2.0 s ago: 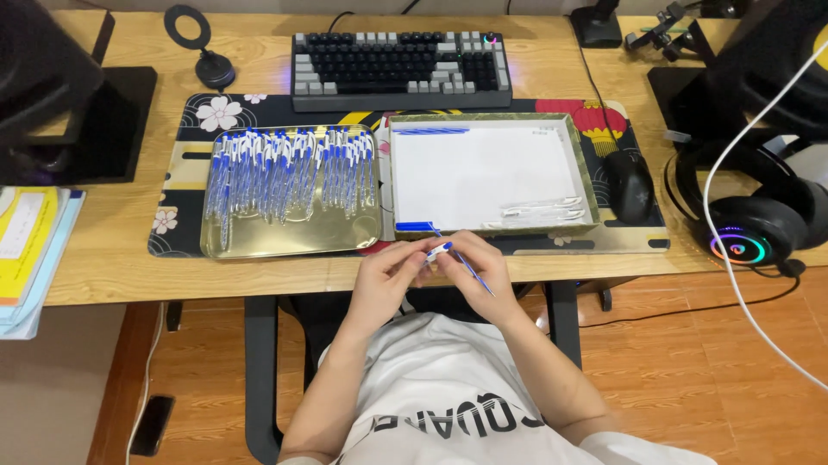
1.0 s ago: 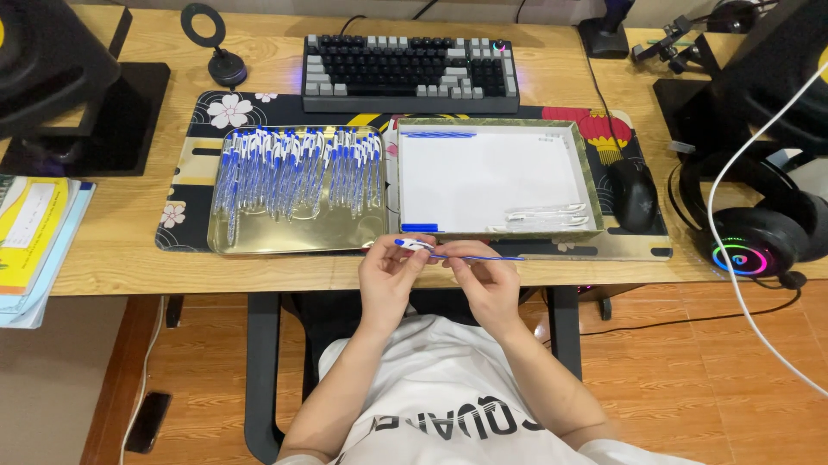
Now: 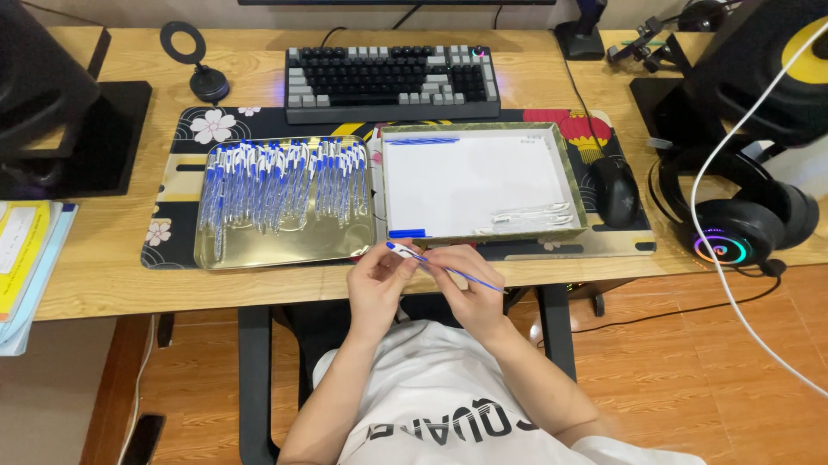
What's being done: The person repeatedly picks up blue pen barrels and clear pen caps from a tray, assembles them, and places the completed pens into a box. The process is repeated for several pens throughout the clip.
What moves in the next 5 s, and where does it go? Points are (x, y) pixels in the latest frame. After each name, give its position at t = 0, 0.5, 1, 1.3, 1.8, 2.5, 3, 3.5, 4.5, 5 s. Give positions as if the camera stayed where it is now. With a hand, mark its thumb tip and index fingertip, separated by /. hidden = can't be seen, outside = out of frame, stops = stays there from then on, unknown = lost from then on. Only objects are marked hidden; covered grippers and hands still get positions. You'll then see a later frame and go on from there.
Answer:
thin blue ink refill: (463, 274) (454, 267) (482, 256) (471, 266) (492, 249) (437, 152) (421, 200) (412, 215) (437, 252) (454, 214)
clear pen barrel with white clip: (414, 257) (412, 257) (413, 275) (412, 263) (413, 272) (413, 266) (409, 262) (417, 273) (400, 248) (402, 213)
blue pen plunger: (391, 245) (388, 248) (397, 240) (422, 252) (443, 250) (432, 153) hidden hidden (412, 235) (412, 235)
left hand: (415, 260)/(408, 240) (416, 257)/(405, 242) (416, 261)/(407, 245) (431, 266)/(420, 250) (437, 271)/(431, 253) (429, 265)/(430, 254) (424, 261)/(428, 252) (433, 270)/(437, 261) (367, 237)/(377, 238) (402, 248)/(410, 246)
right hand: (425, 263)/(425, 262) (427, 260)/(419, 259) (468, 248)/(439, 244) (433, 262)/(426, 252) (443, 252)/(440, 245) (435, 158)/(434, 153) (414, 217)/(413, 213) (403, 233)/(400, 231) (405, 251)/(390, 233) (408, 211)/(409, 210)

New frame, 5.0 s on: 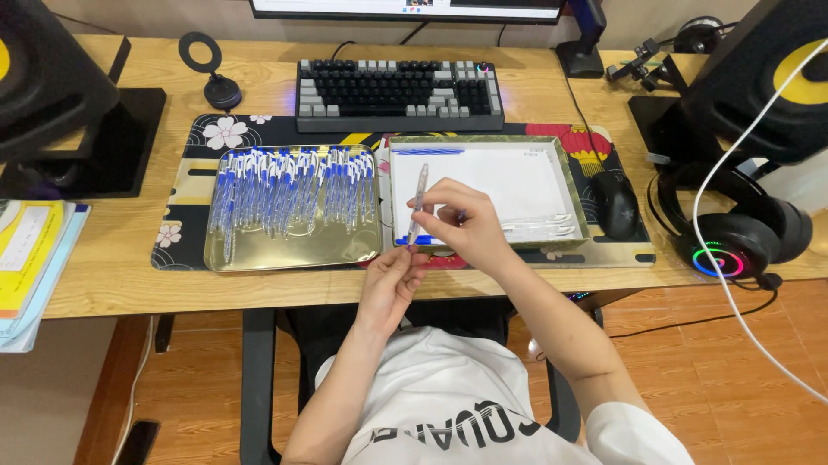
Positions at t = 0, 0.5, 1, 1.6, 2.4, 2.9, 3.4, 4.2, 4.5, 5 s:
thin blue ink refill: (459, 217) (585, 146) (542, 158) (515, 190) (523, 189) (529, 146) (413, 211) (413, 215) (411, 213) (428, 193)
clear pen barrel with white clip: (418, 203) (537, 128) (502, 160) (493, 202) (515, 218) stops
thin blue ink refill: (414, 232) (426, 227) (425, 217) (425, 216) (430, 214) (426, 209) (410, 209) (410, 206) stops
small metal spring: hidden (438, 204) (437, 194) (438, 189) (446, 187) (476, 158) hidden hidden hidden hidden
left hand: (406, 252)/(414, 250) (410, 256)/(418, 251) (406, 252)/(415, 247) (404, 250)/(414, 246) (406, 250)/(414, 248) (400, 247)/(408, 245) (389, 245)/(397, 245) (388, 244)/(396, 245) stops
right hand: (415, 213)/(416, 211) (524, 141)/(530, 134) (520, 164)/(504, 148) (510, 205)/(505, 198) (499, 194)/(488, 183) (475, 156)/(477, 148) (401, 224)/(401, 223) (406, 234)/(402, 230) (407, 235)/(402, 230) (436, 214)/(439, 209)

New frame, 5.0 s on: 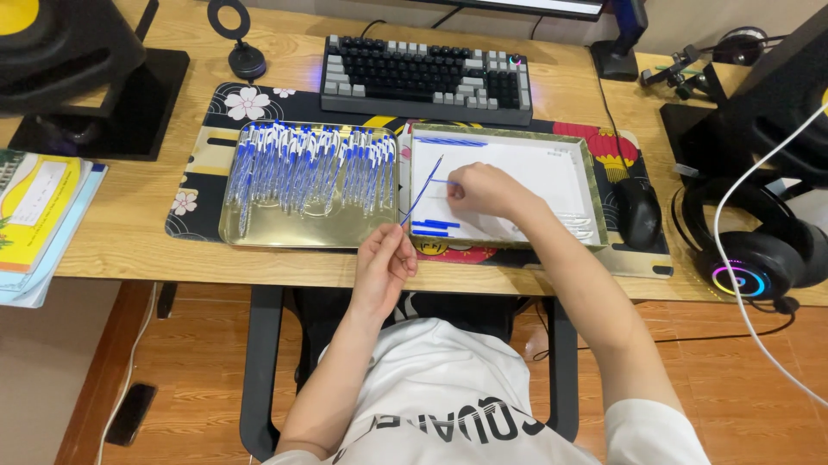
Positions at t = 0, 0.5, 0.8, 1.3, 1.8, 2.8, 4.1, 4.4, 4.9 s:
thin blue ink refill: (445, 181) (545, 153) (555, 149) (524, 175) (473, 197) (443, 143) (520, 240) (532, 248) (520, 245)
thin blue ink refill: (422, 190) (427, 192) (425, 191) (443, 189) (442, 185) (428, 142) (451, 135) stops
clear pen barrel with white clip: hidden hidden hidden hidden hidden hidden (359, 172) (354, 170) (461, 235)
left hand: (398, 229)/(404, 231) (401, 231)/(408, 232) (399, 230)/(407, 231) (422, 229)/(430, 229) (449, 219)/(463, 212) (428, 436)/(480, 441) (372, 195)/(358, 192) (353, 185)/(347, 194) (413, 231)/(421, 224)
right hand: (451, 203)/(454, 198) (554, 167)/(559, 164) (563, 155)/(568, 152) (501, 172)/(488, 161) (437, 187)/(432, 181) (442, 146)/(458, 145) (524, 226)/(483, 227) (531, 238)/(496, 242) (506, 242)/(500, 221)

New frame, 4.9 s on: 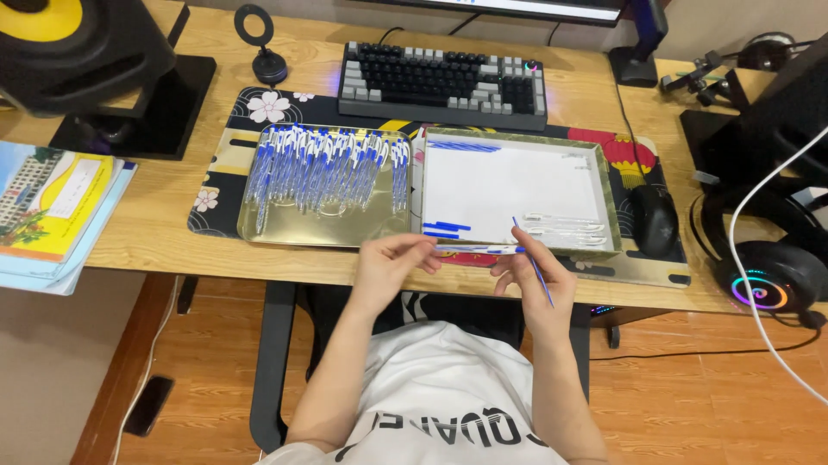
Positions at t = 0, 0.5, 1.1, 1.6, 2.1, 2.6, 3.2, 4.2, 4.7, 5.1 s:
thin blue ink refill: (533, 262) (508, 278) (520, 284) (514, 290) (511, 294) (512, 283) (537, 283) (520, 256) (469, 183) (457, 211)
clear pen barrel with white clip: (474, 249) (479, 277) (468, 273) (467, 270) (468, 275) (469, 276) (460, 283) (461, 307) (466, 302) (468, 305)
blue pen plunger: (520, 251) (502, 269) (450, 243) (452, 248) (453, 238) (464, 252) (463, 247) (488, 274) (463, 247) (446, 229)
left hand: (425, 244)/(433, 238) (470, 277)/(485, 273) (472, 270)/(471, 247) (472, 269)/(472, 247) (469, 266)/(466, 250) (474, 275)/(471, 260) (473, 281)/(465, 259) (479, 310)/(481, 298) stops
right hand: (519, 258)/(513, 236) (488, 275)/(483, 259) (500, 271)/(482, 262) (488, 275)/(476, 270) (486, 276)/(474, 271) (483, 269)/(482, 264) (549, 264)/(508, 281) (494, 264)/(488, 265) (457, 201)/(459, 196) (449, 230)/(445, 225)

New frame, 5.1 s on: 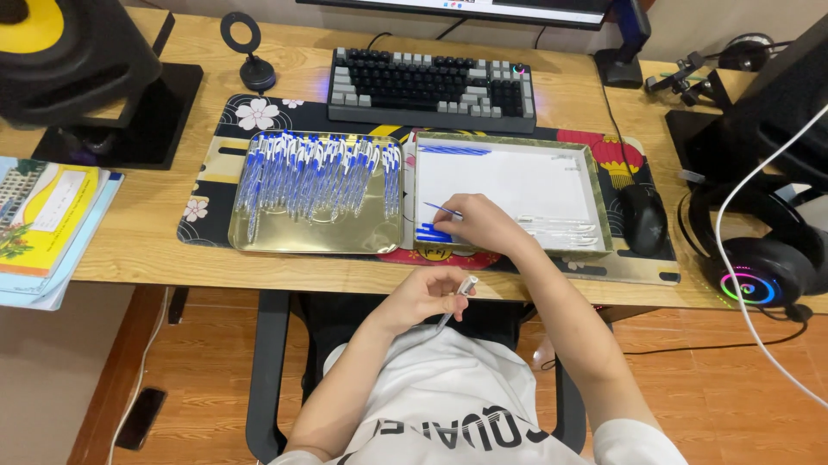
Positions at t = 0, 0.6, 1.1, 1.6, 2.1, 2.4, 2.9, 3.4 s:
thin blue ink refill: (444, 209) (435, 213) (435, 210) (476, 250) (495, 246) (494, 232) (640, 203) (561, 224)
clear pen barrel with white clip: (457, 301) (457, 303) (464, 314) (444, 298) (465, 237) (462, 214) (597, 166) (547, 221)
thin blue ink refill: hidden hidden hidden hidden hidden (448, 234) (457, 227) (429, 202)
left hand: (469, 303)/(473, 292) (473, 308)/(476, 296) (476, 312)/(490, 277) (444, 270)/(445, 247) (427, 241)/(432, 238) (438, 249)/(441, 242) (437, 249)/(440, 243) (418, 238)/(422, 233)
right hand: (436, 228)/(433, 223) (423, 233)/(421, 226) (423, 232)/(420, 225) (448, 240)/(444, 256) (453, 244)/(454, 230) (454, 222)/(452, 210) (563, 170)/(567, 150) (552, 237)/(547, 225)

